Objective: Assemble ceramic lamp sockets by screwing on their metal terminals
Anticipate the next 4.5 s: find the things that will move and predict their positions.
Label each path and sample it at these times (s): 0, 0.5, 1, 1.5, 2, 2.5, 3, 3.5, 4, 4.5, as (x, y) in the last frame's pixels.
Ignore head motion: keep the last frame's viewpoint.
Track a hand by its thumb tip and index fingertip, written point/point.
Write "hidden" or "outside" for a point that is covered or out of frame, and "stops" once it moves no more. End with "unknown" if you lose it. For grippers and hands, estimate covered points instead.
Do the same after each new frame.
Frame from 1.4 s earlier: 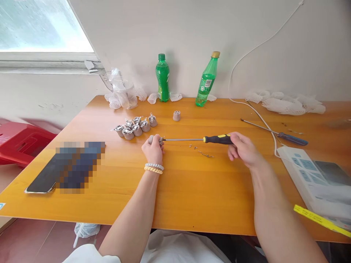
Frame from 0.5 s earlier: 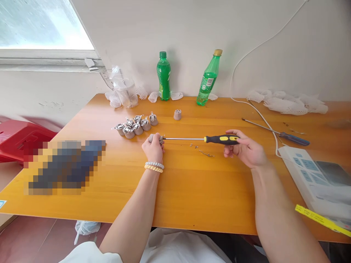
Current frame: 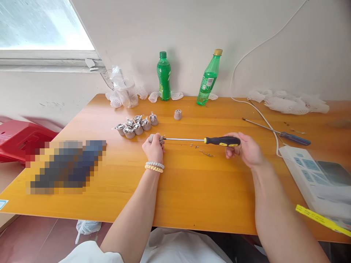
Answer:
right hand: (237, 131)/(226, 139) (239, 130)/(228, 142) (238, 131)/(230, 146) (234, 132)/(228, 146) (233, 133)/(230, 144) (231, 134)/(228, 141) (232, 136)/(230, 137) (234, 135)/(229, 136) (232, 136)/(228, 136) (235, 134)/(227, 136)

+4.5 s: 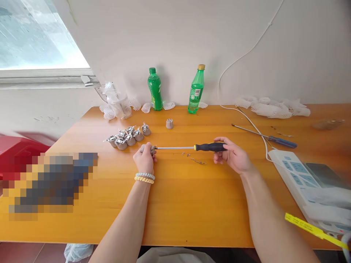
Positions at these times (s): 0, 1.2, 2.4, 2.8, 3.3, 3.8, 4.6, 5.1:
right hand: (222, 141)/(215, 143) (216, 141)/(215, 148) (217, 141)/(214, 150) (217, 144)/(214, 143) (218, 144)/(213, 143) (221, 141)/(214, 145) (218, 142)/(216, 143) (220, 143)/(216, 141)

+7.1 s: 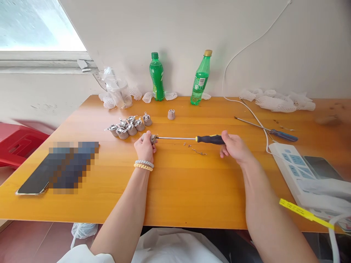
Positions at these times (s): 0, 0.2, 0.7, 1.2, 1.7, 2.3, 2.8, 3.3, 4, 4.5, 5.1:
right hand: (221, 131)/(220, 144) (225, 131)/(218, 136) (228, 129)/(219, 142) (226, 129)/(218, 143) (224, 130)/(218, 145) (226, 131)/(216, 140) (226, 130)/(216, 142) (229, 128)/(217, 139) (223, 131)/(221, 131) (222, 133)/(216, 133) (219, 138)/(218, 128)

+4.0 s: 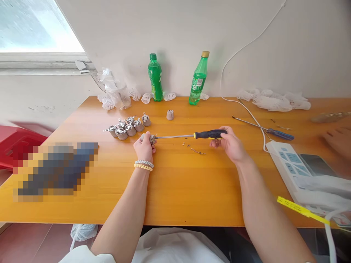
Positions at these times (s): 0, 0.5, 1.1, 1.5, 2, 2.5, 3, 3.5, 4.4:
black and yellow screwdriver: (192, 135) (191, 137) (192, 136) (194, 134) (207, 127) (210, 128) (210, 128) (210, 127) (211, 125)
ceramic lamp socket with metal terminals: (150, 140) (150, 139) (150, 139) (150, 138) (147, 138) (149, 137) (153, 135) (161, 135) (163, 135)
left hand: (150, 132)/(151, 139) (149, 132)/(150, 139) (149, 131)/(151, 137) (148, 130)/(150, 136) (143, 130)/(149, 135) (144, 130)/(151, 135) (146, 132)/(156, 134) (156, 133)/(160, 130) (168, 139)/(164, 133)
right hand: (221, 131)/(220, 131) (220, 132)/(215, 133) (217, 137)/(216, 128) (219, 130)/(219, 129) (235, 126)/(232, 127) (234, 129)/(233, 129) (234, 129)/(231, 130) (235, 128)/(232, 129) (237, 128)/(235, 128)

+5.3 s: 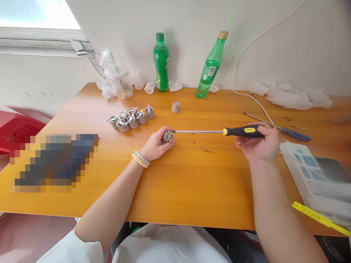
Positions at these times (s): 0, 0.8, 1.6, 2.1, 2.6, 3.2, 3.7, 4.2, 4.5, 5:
black and yellow screwdriver: (221, 131) (218, 134) (213, 133) (211, 133) (210, 133) (209, 133) (208, 133) (210, 134) (210, 137) (208, 136)
left hand: (174, 144)/(174, 133) (172, 145)/(175, 137) (167, 143)/(171, 135) (162, 140)/(168, 133) (162, 140)/(167, 133) stops
right hand: (257, 129)/(252, 126) (254, 132)/(249, 128) (250, 131)/(250, 125) (243, 130)/(241, 131) (243, 128)/(240, 134) (240, 129)/(239, 130) (239, 131)/(238, 130) (242, 133)/(240, 127) (243, 129)/(239, 141) (243, 129)/(239, 139)

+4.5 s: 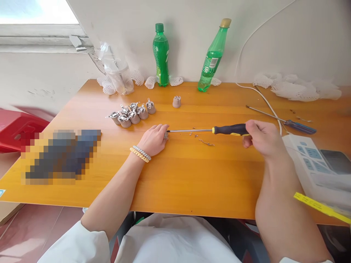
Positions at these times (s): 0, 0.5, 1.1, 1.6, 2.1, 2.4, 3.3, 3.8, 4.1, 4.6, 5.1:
left hand: (165, 137)/(168, 127) (165, 137)/(167, 127) (164, 137)/(168, 127) (166, 138)/(168, 131) (168, 138)/(167, 134) stops
right hand: (245, 121)/(242, 133) (246, 121)/(241, 132) (249, 119)/(244, 136) (246, 122)/(243, 122) (249, 123)/(247, 122) (254, 121)/(244, 127) (253, 127)/(249, 118) (255, 125)/(245, 122) (247, 123)/(245, 137) (247, 121)/(248, 137) (243, 121)/(242, 135)

